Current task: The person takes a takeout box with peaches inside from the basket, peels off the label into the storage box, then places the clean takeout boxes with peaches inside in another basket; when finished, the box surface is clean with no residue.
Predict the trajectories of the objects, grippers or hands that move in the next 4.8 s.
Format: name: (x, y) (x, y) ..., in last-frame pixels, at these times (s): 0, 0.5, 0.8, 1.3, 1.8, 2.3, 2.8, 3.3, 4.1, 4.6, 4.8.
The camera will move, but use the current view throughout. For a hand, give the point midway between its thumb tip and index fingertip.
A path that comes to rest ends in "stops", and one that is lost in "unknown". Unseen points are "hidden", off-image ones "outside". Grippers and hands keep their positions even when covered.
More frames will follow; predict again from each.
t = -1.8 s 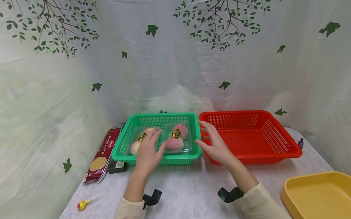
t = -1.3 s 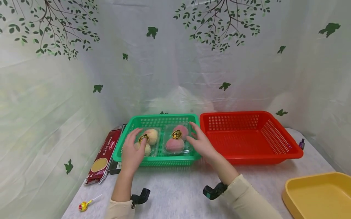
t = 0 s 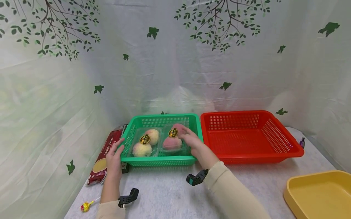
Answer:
clear plastic box of pink peaches: (174, 137) (174, 137) (174, 135) (174, 132) (171, 125) (187, 130) (203, 145) (208, 164) (205, 192) stops
round black and yellow label: (173, 133) (171, 132) (170, 131) (173, 127) (172, 117) (190, 122) (208, 138) (213, 157) (207, 187) (207, 194) (205, 190)
left hand: (118, 141) (118, 142) (118, 142) (119, 143) (119, 143) (117, 142) (117, 140) (128, 140) (173, 181) (180, 178) (182, 172)
right hand: (175, 131) (174, 130) (173, 130) (176, 127) (177, 119) (197, 125) (215, 138) (221, 154) (215, 179) (218, 188) (222, 187)

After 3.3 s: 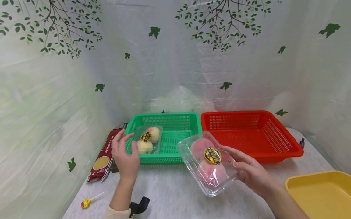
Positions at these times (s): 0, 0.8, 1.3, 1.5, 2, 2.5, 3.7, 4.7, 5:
clear plastic box of pink peaches: (208, 163) (205, 191) (206, 194) (205, 193) (211, 191) (210, 193) (214, 189) stops
round black and yellow label: (213, 156) (207, 185) (207, 193) (205, 189) (212, 189) (211, 186) (209, 182) (217, 179) (237, 169)
left hand: (129, 138) (173, 179) (179, 177) (182, 170) (195, 167) (194, 174) (186, 173) (189, 176) (189, 176)
right hand: (221, 153) (215, 178) (217, 187) (221, 185) (220, 170) (207, 172) (204, 178) (211, 170) (231, 162)

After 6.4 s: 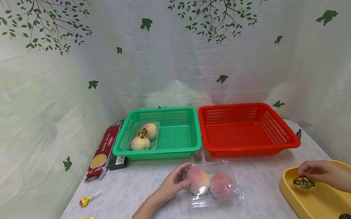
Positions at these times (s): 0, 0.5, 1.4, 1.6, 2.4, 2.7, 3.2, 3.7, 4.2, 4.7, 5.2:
clear plastic box of pink peaches: (212, 184) (213, 184) (213, 184) (212, 184) (213, 185) (212, 187) (212, 194) (218, 200) (232, 182) (242, 138) (242, 124)
round black and yellow label: (304, 183) (301, 182) (297, 188) stops
left hand: (186, 172) (186, 172) (186, 171) (185, 169) (187, 171) (186, 171) (194, 181) (198, 188) (210, 168) (222, 132) (230, 119)
right hand: (295, 176) (293, 176) (293, 177) (293, 165) (274, 133) (273, 133) (276, 135) stops

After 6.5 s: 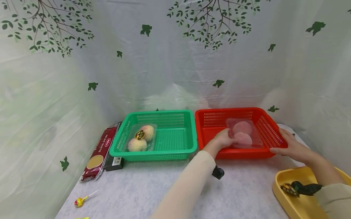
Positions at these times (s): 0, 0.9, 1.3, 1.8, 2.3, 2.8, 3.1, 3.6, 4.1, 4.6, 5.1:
left hand: (231, 135) (230, 133) (218, 134) (187, 139) (148, 138) (117, 139) (111, 140) (112, 143) stops
right hand: (269, 138) (268, 139) (269, 138) (269, 138) (253, 132) (213, 126) (192, 125) (166, 127) (148, 133) (142, 138) (146, 136)

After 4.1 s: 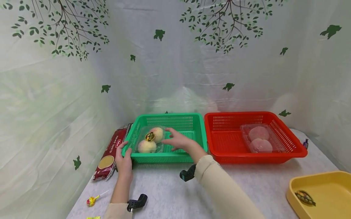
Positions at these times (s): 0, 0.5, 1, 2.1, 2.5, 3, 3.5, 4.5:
clear plastic box of yellow peaches: (151, 140) (151, 139) (154, 139) (162, 138) (163, 133) (172, 130) (186, 136) (210, 175)
round black and yellow label: (150, 136) (150, 136) (152, 135) (159, 132) (162, 126) (173, 123) (189, 128) (214, 167)
left hand: (123, 144) (123, 144) (124, 144) (123, 144) (124, 144) (124, 144) (123, 144) (126, 137)
right hand: (158, 134) (153, 140) (156, 138) (164, 131) (168, 127) (181, 125) (198, 131) (222, 162)

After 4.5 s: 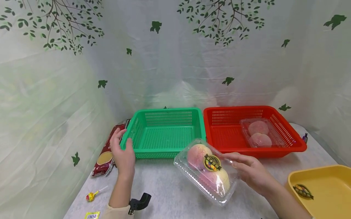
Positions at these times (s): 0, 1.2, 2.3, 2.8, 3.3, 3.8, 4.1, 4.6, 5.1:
clear plastic box of yellow peaches: (208, 171) (211, 187) (213, 191) (214, 186) stops
round black and yellow label: (212, 163) (210, 182) (213, 187) (210, 181) (210, 177) stops
left hand: (124, 133) (183, 172) (193, 182) (189, 168) (191, 163) (193, 169) stops
right hand: (221, 158) (222, 182) (211, 165) (216, 168) (209, 170) stops

